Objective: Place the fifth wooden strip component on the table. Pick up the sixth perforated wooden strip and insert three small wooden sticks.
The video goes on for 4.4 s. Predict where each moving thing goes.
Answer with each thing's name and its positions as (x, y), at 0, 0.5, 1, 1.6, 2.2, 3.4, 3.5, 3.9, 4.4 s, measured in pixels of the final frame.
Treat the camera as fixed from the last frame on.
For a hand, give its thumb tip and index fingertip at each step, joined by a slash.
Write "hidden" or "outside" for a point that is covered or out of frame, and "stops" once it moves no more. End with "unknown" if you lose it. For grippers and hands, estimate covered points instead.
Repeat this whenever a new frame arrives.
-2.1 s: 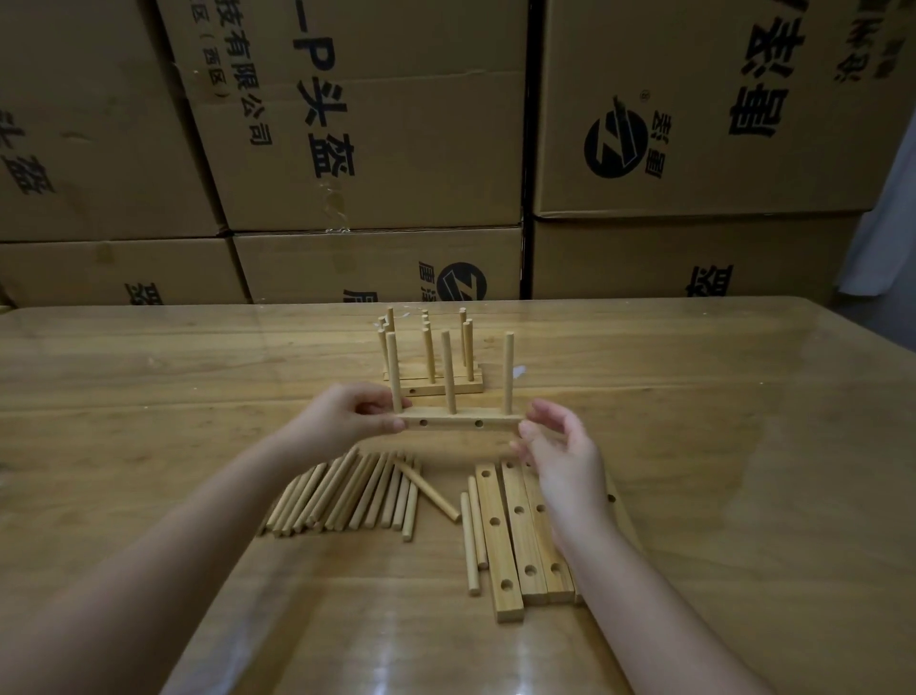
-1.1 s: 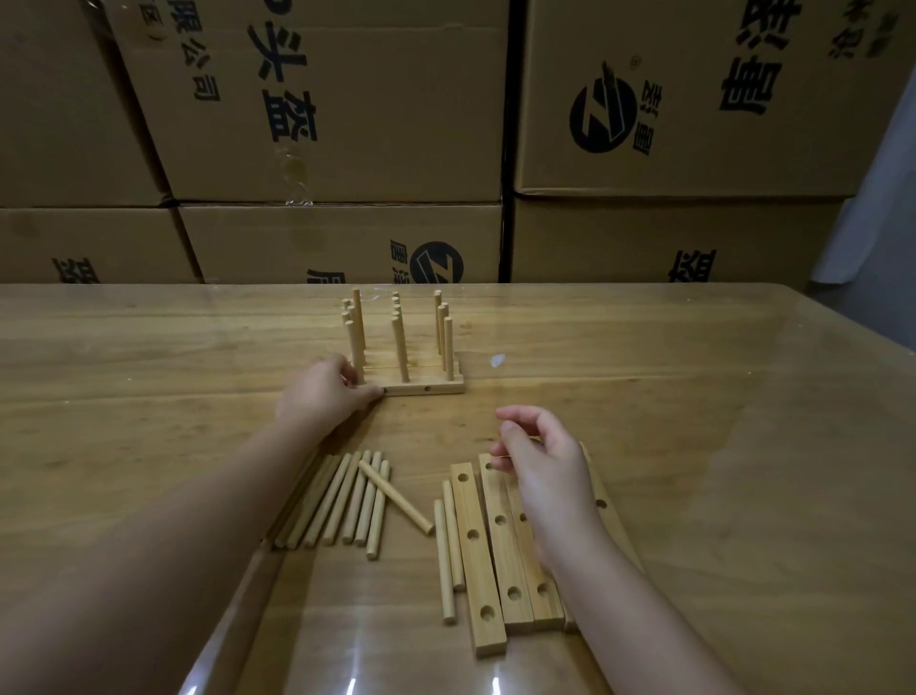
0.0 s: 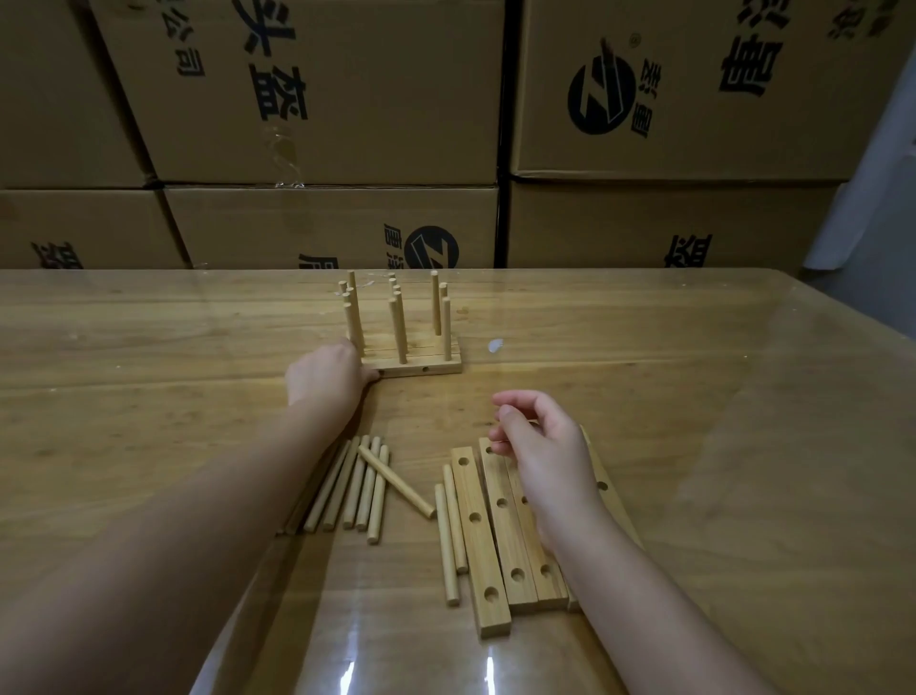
perforated wooden strip: (608, 494) (608, 494) (608, 494) (571, 471) (521, 440) (338, 408) (337, 408) (371, 424) (389, 429)
small wooden stick: (396, 481) (396, 481) (396, 481) (396, 481) (396, 481) (385, 483) (401, 480) (461, 417) (457, 426)
left hand: (376, 363)/(346, 369) (375, 356)/(350, 367) (389, 370)/(371, 339) (377, 431)/(379, 402) (413, 448)/(422, 438) (315, 399)/(368, 404) (316, 399)/(369, 404) (358, 409)/(395, 427) (380, 419)/(406, 428)
right hand: (504, 406)/(491, 396) (505, 406)/(491, 398) (509, 418)/(488, 410) (573, 451)/(578, 416) (526, 396)/(539, 354) (395, 509)/(375, 482) (409, 491)/(386, 469) (492, 418)/(471, 416) (467, 432)/(463, 413)

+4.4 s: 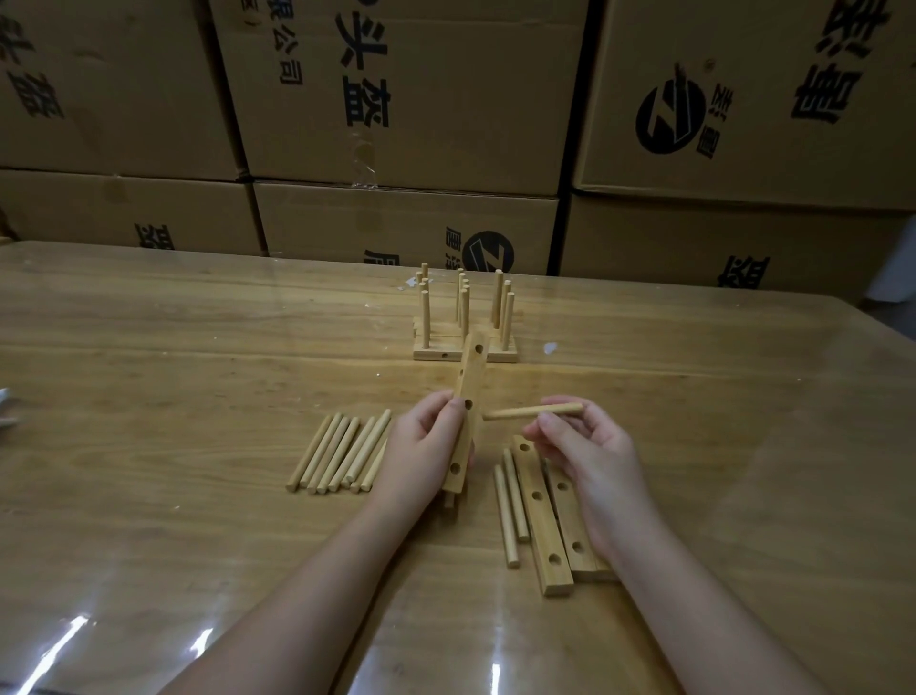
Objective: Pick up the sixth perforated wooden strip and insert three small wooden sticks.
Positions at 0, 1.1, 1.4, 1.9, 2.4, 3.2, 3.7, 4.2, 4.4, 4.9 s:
perforated wooden strip: (467, 410) (488, 403) (489, 408) (496, 407) (498, 409) (489, 405) (474, 400) (478, 402) (476, 402) (422, 374)
small wooden stick: (534, 411) (551, 399) (553, 400) (562, 410) (557, 407) (547, 402) (542, 401) (546, 402) (545, 400) (437, 305)
left hand: (460, 400)/(482, 410) (489, 412)/(500, 384) (488, 417)/(500, 393) (489, 412)/(497, 393) (491, 417)/(496, 395) (487, 415)/(487, 394) (467, 404)/(465, 383) (473, 410)/(471, 396) (473, 409)/(470, 395) (404, 369)/(434, 381)
right hand: (537, 419)/(534, 402) (553, 403)/(546, 399) (555, 402)/(547, 400) (557, 408)/(553, 407) (558, 410)/(549, 406) (559, 402)/(542, 393) (565, 399)/(552, 452) (567, 400)/(557, 448) (562, 396)/(548, 449) (484, 465)/(472, 458)

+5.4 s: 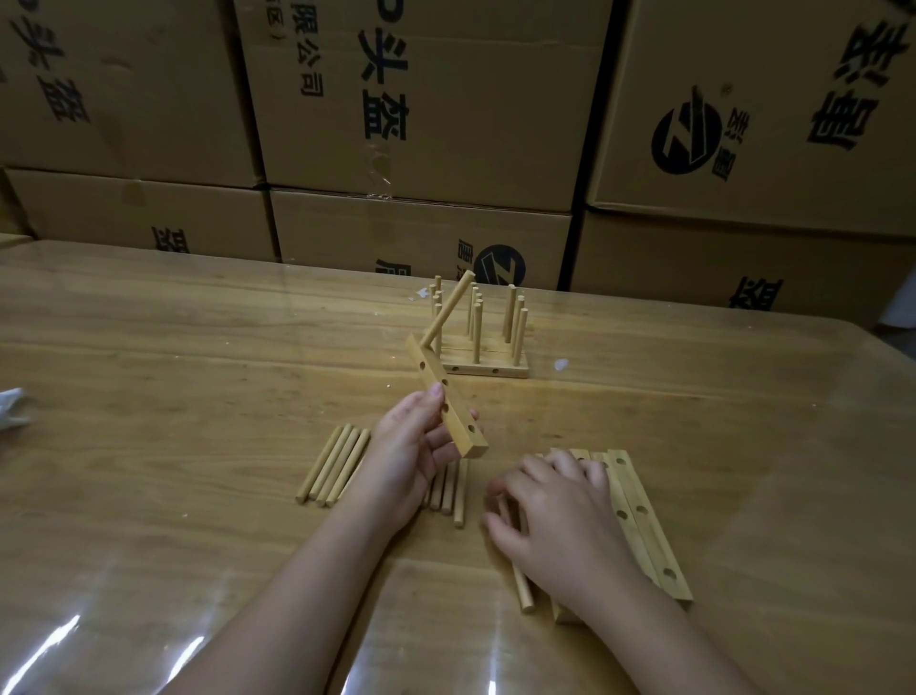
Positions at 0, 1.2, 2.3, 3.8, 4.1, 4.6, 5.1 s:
perforated wooden strip: (447, 397) (473, 411) (478, 415) (494, 429) (497, 434) (487, 426) (488, 424)
small wooden stick: (447, 310) (514, 325) (521, 332) (561, 363) (569, 372) (549, 357) (548, 353)
small wooden stick: (515, 556) (534, 441) (567, 451) (543, 435) (549, 438) (551, 421) (551, 419)
left hand: (443, 388)/(459, 397) (474, 405)/(490, 412) (475, 410)/(494, 419) (496, 446)/(503, 433) (498, 449)/(504, 437) (492, 433)/(500, 432) (490, 434)/(501, 429)
right hand: (478, 503)/(479, 482) (565, 434)/(561, 414) (584, 422)/(583, 404) (542, 443)/(530, 418) (537, 443)/(529, 412) (595, 423)/(587, 403) (600, 418)/(593, 400)

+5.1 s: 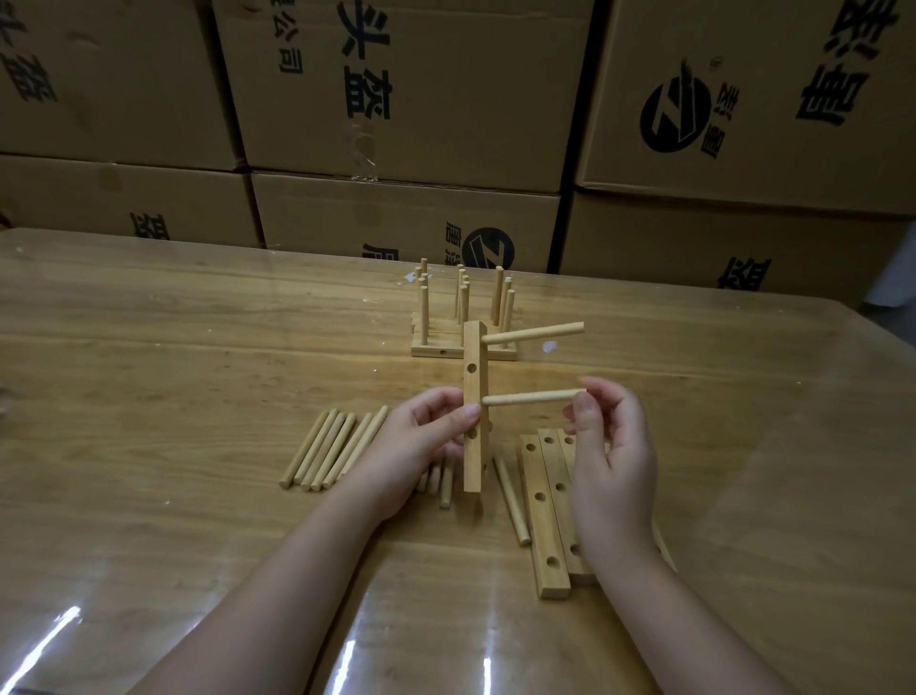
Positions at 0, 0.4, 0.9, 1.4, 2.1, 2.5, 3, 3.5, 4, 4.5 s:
perforated wooden strip: (474, 406) (460, 392) (456, 389) (450, 387) (452, 388) (435, 379) (438, 374) (449, 378) stops
small wooden stick: (534, 332) (471, 299) (440, 299) (416, 301) (424, 302) (404, 311) (436, 292) (473, 305) (465, 298) (454, 298)
small wooden stick: (534, 397) (494, 349) (470, 349) (451, 343) (457, 347) (452, 360) (475, 348) (501, 368) (495, 360) (485, 359)
small wooden stick: (512, 500) (512, 500) (514, 502) (550, 412) (556, 394) (505, 426) (525, 430) (507, 432) (524, 423) (517, 416)
left hand: (476, 415)/(487, 411) (458, 390)/(476, 392) (452, 387)/(472, 386) (443, 384)/(466, 379) (447, 385)/(469, 382) (439, 385)/(455, 372) (443, 381)/(454, 369) (453, 389)/(463, 372) stops
right hand: (585, 396)/(578, 378) (505, 439)/(492, 427) (489, 466)/(483, 410) (562, 401)/(557, 393) (550, 404)/(551, 384) (507, 428)/(502, 425) (509, 428)/(508, 423) (512, 443)/(514, 428) (514, 424)/(525, 378) (542, 411)/(531, 398)

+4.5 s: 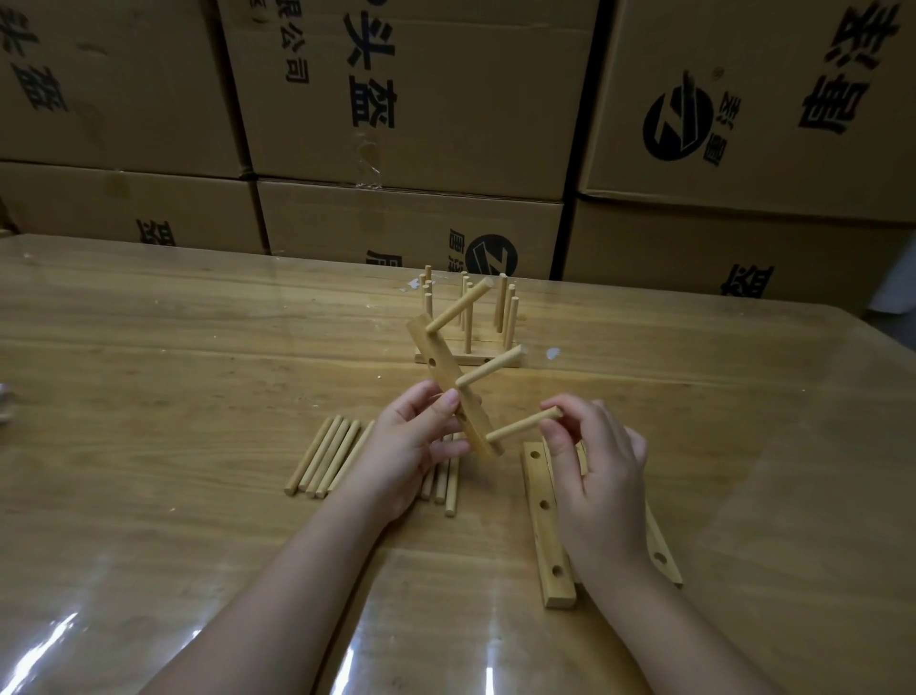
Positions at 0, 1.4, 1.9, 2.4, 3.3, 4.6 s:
perforated wooden strip: (454, 387) (460, 409) (453, 418) (450, 424) (454, 421) (477, 389)
small wooden stick: (459, 305) (413, 333) (399, 341) (395, 352) (399, 344) (426, 336)
small wooden stick: (490, 367) (468, 353) (455, 361) (453, 366) (458, 364) (483, 340)
small wooden stick: (522, 424) (529, 368) (519, 374) (515, 379) (521, 377) (542, 345)
left hand: (457, 393)/(471, 384) (395, 362)/(421, 360) (392, 359)/(409, 365) (383, 363)/(403, 379) (394, 358)/(407, 376) (413, 392)/(416, 369)
right hand: (547, 419)/(536, 406) (529, 424)/(527, 416) (519, 429)/(516, 420) (517, 433)/(514, 418) (524, 432)/(517, 418) (581, 402)/(587, 385)

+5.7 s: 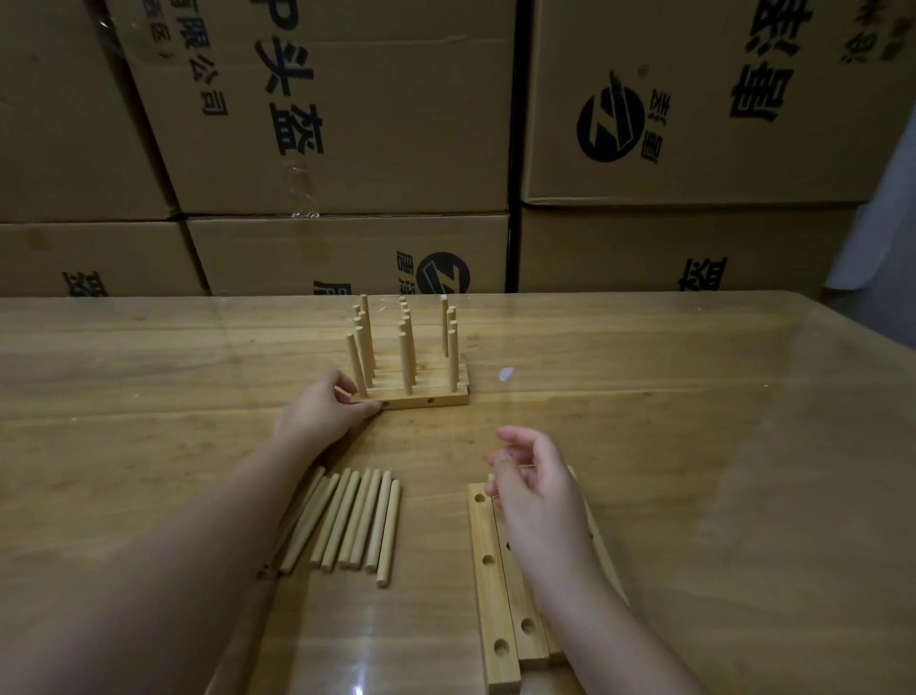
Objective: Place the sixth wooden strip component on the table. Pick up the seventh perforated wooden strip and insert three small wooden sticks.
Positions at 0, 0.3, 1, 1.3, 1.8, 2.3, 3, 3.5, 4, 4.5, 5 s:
perforated wooden strip: (601, 547) (601, 547) (601, 547) (601, 547) (601, 547) (601, 551) (601, 555) (453, 477) (317, 444) (327, 445) (403, 459)
left hand: (381, 402)/(358, 392) (382, 397)/(356, 390) (371, 401)/(348, 374) (352, 401)/(364, 389) (446, 492)/(464, 491) (450, 496)/(468, 500) (455, 499)/(474, 503) (447, 471)/(461, 478) (310, 438)/(346, 456) (320, 441)/(347, 449) (396, 446)/(422, 459)
right hand: (496, 451)/(492, 429) (493, 453)/(488, 434) (492, 456)/(485, 438) (495, 455)/(482, 438) (486, 466)/(465, 472) (519, 464)/(495, 455) (557, 530)/(590, 516) (450, 461)/(466, 430) (382, 540)/(363, 506) (385, 560)/(413, 507) (419, 537)/(411, 516)

